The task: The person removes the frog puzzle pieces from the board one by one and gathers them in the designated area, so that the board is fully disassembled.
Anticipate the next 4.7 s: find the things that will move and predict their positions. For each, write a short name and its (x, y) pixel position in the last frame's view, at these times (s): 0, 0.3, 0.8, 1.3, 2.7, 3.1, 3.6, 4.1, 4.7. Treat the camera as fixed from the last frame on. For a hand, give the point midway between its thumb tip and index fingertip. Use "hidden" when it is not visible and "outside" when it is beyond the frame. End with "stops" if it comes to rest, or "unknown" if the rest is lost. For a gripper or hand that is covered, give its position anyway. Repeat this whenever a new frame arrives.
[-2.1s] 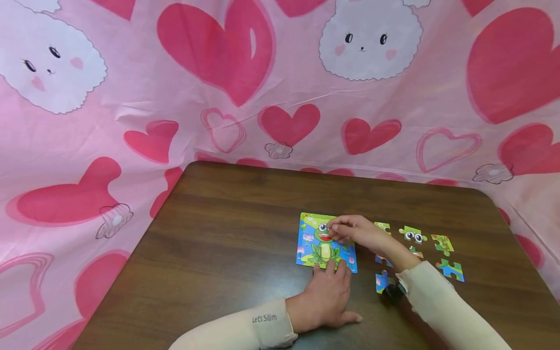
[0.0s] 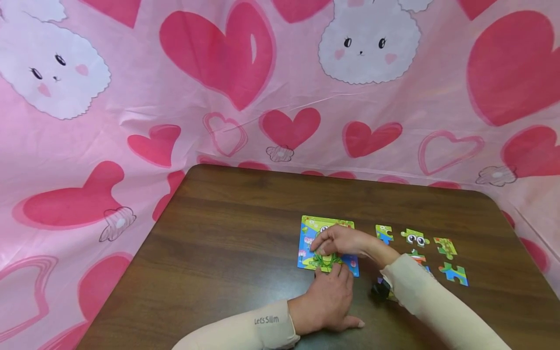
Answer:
green frog-body puzzle piece: (326, 260) (325, 254) (354, 245) (394, 264) (420, 289) (424, 288) (425, 289) stops
right hand: (317, 254) (317, 246) (344, 236) (384, 256) (414, 281) (419, 278) (421, 275) (411, 256) (374, 240)

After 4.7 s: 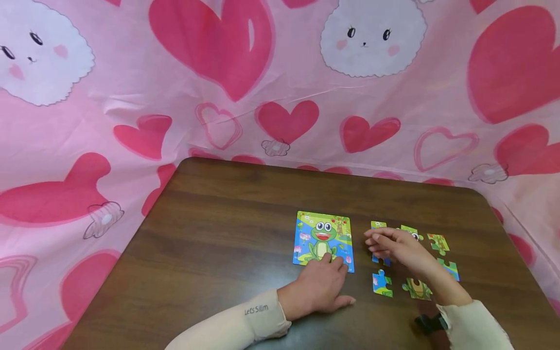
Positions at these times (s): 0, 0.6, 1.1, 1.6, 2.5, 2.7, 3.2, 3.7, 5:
blue and green corner puzzle piece: (346, 261) (346, 261) (346, 261) (346, 261) (346, 261) (346, 263) (345, 262) (354, 252) (462, 289)
left hand: (350, 290) (343, 288) (340, 275) (319, 249) stops
right hand: (370, 237) (344, 232) (333, 236) (333, 237) (334, 245) (334, 246) (332, 250) (350, 242) (463, 274)

